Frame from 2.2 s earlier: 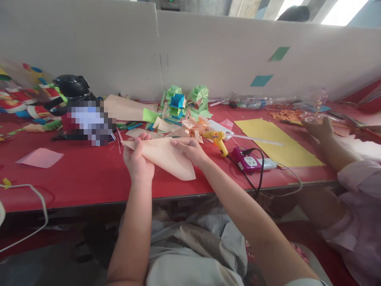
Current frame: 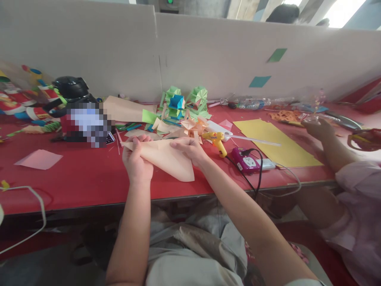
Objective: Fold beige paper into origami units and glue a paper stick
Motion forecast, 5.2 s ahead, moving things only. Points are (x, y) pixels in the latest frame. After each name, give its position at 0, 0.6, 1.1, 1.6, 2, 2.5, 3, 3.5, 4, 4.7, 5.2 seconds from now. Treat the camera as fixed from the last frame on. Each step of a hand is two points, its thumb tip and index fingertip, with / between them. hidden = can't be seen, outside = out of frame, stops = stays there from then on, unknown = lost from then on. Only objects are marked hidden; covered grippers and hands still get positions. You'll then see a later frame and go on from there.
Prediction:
beige folded paper sheet: (167, 156) (169, 155) (171, 155) (171, 155) (172, 155) (170, 154) (170, 154) (173, 153) (172, 150) (179, 140) (180, 140)
left hand: (137, 137)/(136, 139) (140, 136)/(139, 138) (137, 135)/(138, 137) (134, 136)/(135, 139) (127, 138)/(132, 138) (125, 137)/(131, 135) (128, 136)/(132, 135) (148, 138)/(145, 136) (141, 133)/(142, 140) (167, 124)/(164, 131) (173, 132)/(170, 138)
right hand: (172, 144)/(171, 144) (173, 141)/(173, 143) (174, 139)/(175, 142) (174, 139)/(175, 142) (174, 139)/(174, 141) (174, 140)/(174, 142) (175, 139)/(175, 141) (178, 138)/(178, 140) (180, 136)/(180, 138) (190, 128)/(190, 129) (191, 129)/(189, 129)

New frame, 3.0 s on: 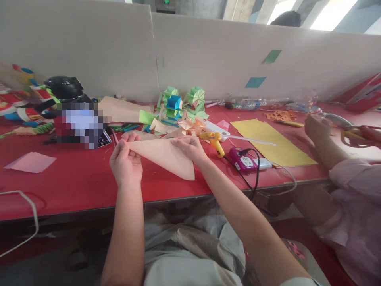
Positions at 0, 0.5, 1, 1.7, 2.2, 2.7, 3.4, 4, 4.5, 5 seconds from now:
beige folded paper sheet: (167, 155) (170, 154) (170, 151) (176, 141) (178, 141) (177, 141) (179, 136) (179, 136) (179, 132) (175, 130)
left hand: (124, 137)/(128, 136) (145, 139)/(142, 137) (137, 134)/(138, 141) (164, 125)/(161, 132) (170, 133)/(167, 138) (170, 134)/(168, 138) (176, 141)/(173, 143) (179, 147)/(174, 149) (172, 141)/(170, 141) (165, 138)/(162, 138)
right hand: (172, 140)/(172, 142) (176, 139)/(176, 140) (178, 137)/(177, 139) (188, 128)/(187, 129) (188, 129)/(187, 129) (190, 129)/(188, 129) (192, 127)/(190, 128) (193, 127)/(191, 128) (194, 127)/(192, 128) (190, 128)/(190, 129)

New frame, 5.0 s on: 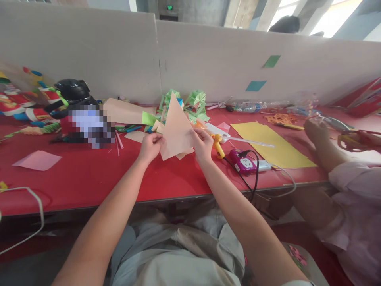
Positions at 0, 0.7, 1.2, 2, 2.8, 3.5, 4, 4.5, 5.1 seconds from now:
beige folded paper sheet: (177, 131) (167, 134) (162, 143) (138, 154) (144, 157) (149, 161) (160, 155) (162, 152) (151, 158)
left hand: (167, 139)/(164, 138) (156, 134)/(155, 135) (151, 137)/(151, 138) (137, 140)/(136, 142) (141, 144)/(141, 146) (164, 144)/(165, 144) (144, 146)/(144, 147) (148, 144)/(148, 144) (163, 141)/(165, 144)
right hand: (192, 129)/(191, 130) (180, 137)/(181, 140) (188, 130)/(185, 129) (179, 137)/(179, 142) (182, 150)/(185, 153) (175, 146)/(171, 148) (187, 144)/(184, 146) (185, 139)/(183, 140) (180, 143)/(179, 144)

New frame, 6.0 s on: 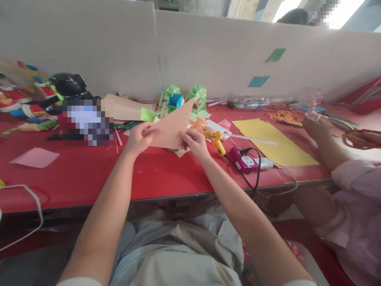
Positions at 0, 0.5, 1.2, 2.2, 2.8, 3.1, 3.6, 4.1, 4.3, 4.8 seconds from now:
beige folded paper sheet: (170, 130) (169, 135) (173, 141) (168, 142) (169, 143) (169, 142) (168, 142) (171, 146) stops
left hand: (160, 130)/(158, 130) (148, 122)/(150, 118) (155, 135)/(155, 131) (162, 138)/(160, 137) (171, 135)/(167, 134) (168, 131)/(166, 134) (169, 132)/(166, 135) (174, 135)/(168, 138) (174, 136)/(169, 138) (172, 135)/(166, 140)
right hand: (180, 132)/(179, 138) (179, 135)/(182, 132) (183, 134)/(182, 132) (192, 123)/(179, 131) (174, 142)/(176, 144) (172, 142)/(174, 145) (172, 142)/(173, 146) (177, 137)/(177, 134) (176, 138)/(176, 135) (176, 138)/(176, 139)

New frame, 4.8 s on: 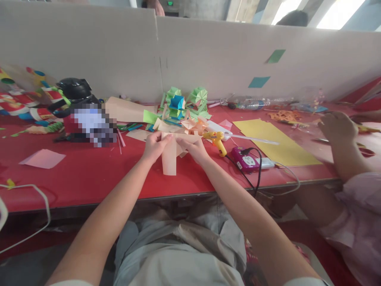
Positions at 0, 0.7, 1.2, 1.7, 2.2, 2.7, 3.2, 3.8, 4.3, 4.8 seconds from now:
beige folded paper sheet: (172, 147) (174, 146) (173, 146) (173, 146) (175, 146) (180, 140) (184, 136) (184, 134) (185, 134) (183, 136)
left hand: (174, 136)/(168, 141) (167, 132)/(167, 133) (167, 131)/(165, 137) (166, 131)/(163, 138) (171, 134)/(168, 140) (178, 140)/(174, 144) (179, 142)/(174, 148) (175, 140)/(172, 145) (175, 145)/(170, 147) (176, 144)/(172, 147)
right hand: (178, 138)/(178, 140) (179, 138)/(178, 140) (179, 138)/(178, 139) (178, 139)/(177, 140) (180, 137)/(181, 137) (187, 133)/(184, 134) (191, 130)/(190, 131) (194, 128)/(192, 129) (194, 127)/(194, 127) (193, 128)/(191, 129)

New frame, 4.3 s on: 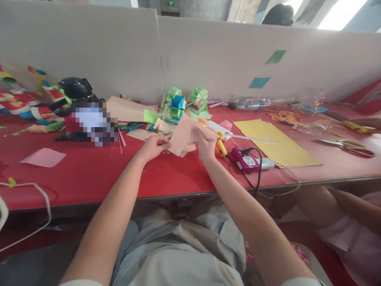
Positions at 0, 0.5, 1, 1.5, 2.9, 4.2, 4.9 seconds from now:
beige folded paper sheet: (185, 133) (183, 136) (171, 135) (171, 154) (165, 150) (173, 149) (177, 162)
left hand: (175, 145)/(171, 147) (176, 144)/(172, 147) (162, 139)/(160, 142) (161, 148)/(159, 151) (151, 137)/(152, 140) (149, 141)/(148, 142) (170, 147)/(171, 150)
right hand: (195, 127)/(194, 127) (193, 128)/(191, 129) (190, 128)/(185, 127) (176, 143)/(177, 144) (182, 140)/(182, 140) (183, 141)/(180, 145) (176, 149)/(173, 151)

